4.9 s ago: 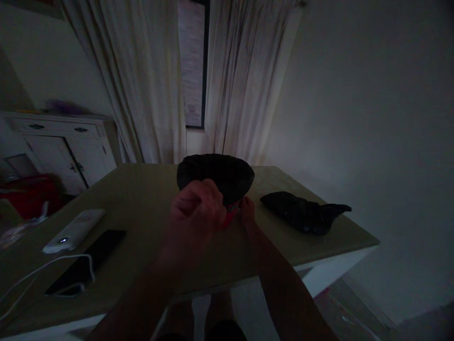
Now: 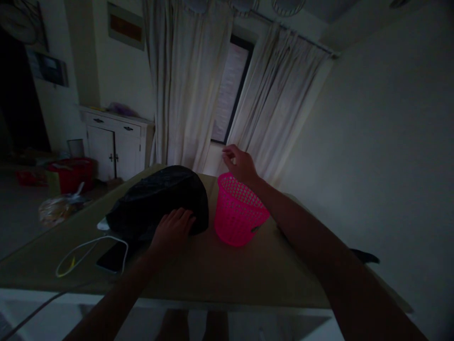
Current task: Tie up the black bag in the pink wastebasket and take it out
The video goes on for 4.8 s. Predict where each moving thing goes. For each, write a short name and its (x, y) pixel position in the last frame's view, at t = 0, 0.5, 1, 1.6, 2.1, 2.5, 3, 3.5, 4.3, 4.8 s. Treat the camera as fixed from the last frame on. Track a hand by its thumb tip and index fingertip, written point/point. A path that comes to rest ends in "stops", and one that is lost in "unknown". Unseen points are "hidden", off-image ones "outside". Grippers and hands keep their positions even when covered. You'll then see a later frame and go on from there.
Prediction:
black plastic bag: (160, 199) (190, 218) stops
black plastic bag: (363, 256) (311, 246) (335, 240) (392, 223) (294, 211) (270, 223) (267, 218) (268, 216) (273, 220) (275, 216)
pink mesh wastebasket: (238, 211) (238, 211) (244, 211) (255, 231) (255, 250) (254, 246) stops
left hand: (191, 219)/(193, 216) (193, 217)/(190, 217) (253, 214)/(253, 206) (267, 240)/(259, 238) (271, 235)/(259, 242) (250, 200)/(246, 197) (237, 193)/(247, 192) (247, 186)/(245, 188) (262, 198)/(259, 193) (246, 183)/(253, 175)
right hand: (224, 156)/(223, 153) (312, 238)/(321, 231) unknown

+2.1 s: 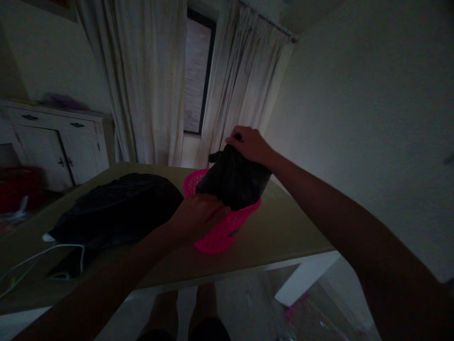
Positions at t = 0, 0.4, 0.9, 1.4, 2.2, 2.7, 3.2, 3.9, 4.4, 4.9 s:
black plastic bag: (233, 180) (224, 197) (222, 194) stops
left hand: (227, 208)/(220, 216) (211, 181)/(210, 180) (199, 177)/(210, 175) (209, 169)/(209, 172) (222, 178)/(222, 175) (207, 166)/(214, 158) (213, 172)/(216, 174) (217, 175)/(218, 170) (206, 179)/(213, 165) (208, 173)/(213, 172)
right hand: (226, 140)/(232, 141) (213, 174)/(212, 175) (233, 182)/(229, 179) (237, 175)/(236, 176) (239, 173)/(229, 173) (230, 178)/(231, 174) (224, 177)/(224, 165) (221, 169)/(222, 173) (230, 174)/(225, 173) (227, 173)/(229, 175)

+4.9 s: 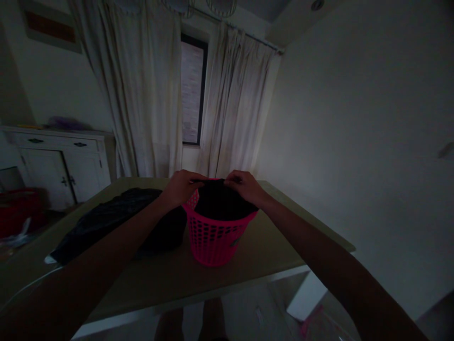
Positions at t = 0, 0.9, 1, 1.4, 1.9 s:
black plastic bag: (221, 202) (218, 197) (218, 197) (211, 197) (202, 205)
left hand: (205, 184)/(211, 182) (189, 183)/(191, 178) (186, 179)/(185, 173) (202, 196)/(201, 172) (185, 206)/(185, 192)
right hand: (224, 183)/(227, 184) (233, 179)/(230, 177) (235, 178)/(234, 176) (218, 199)/(215, 194) (222, 207)/(215, 207)

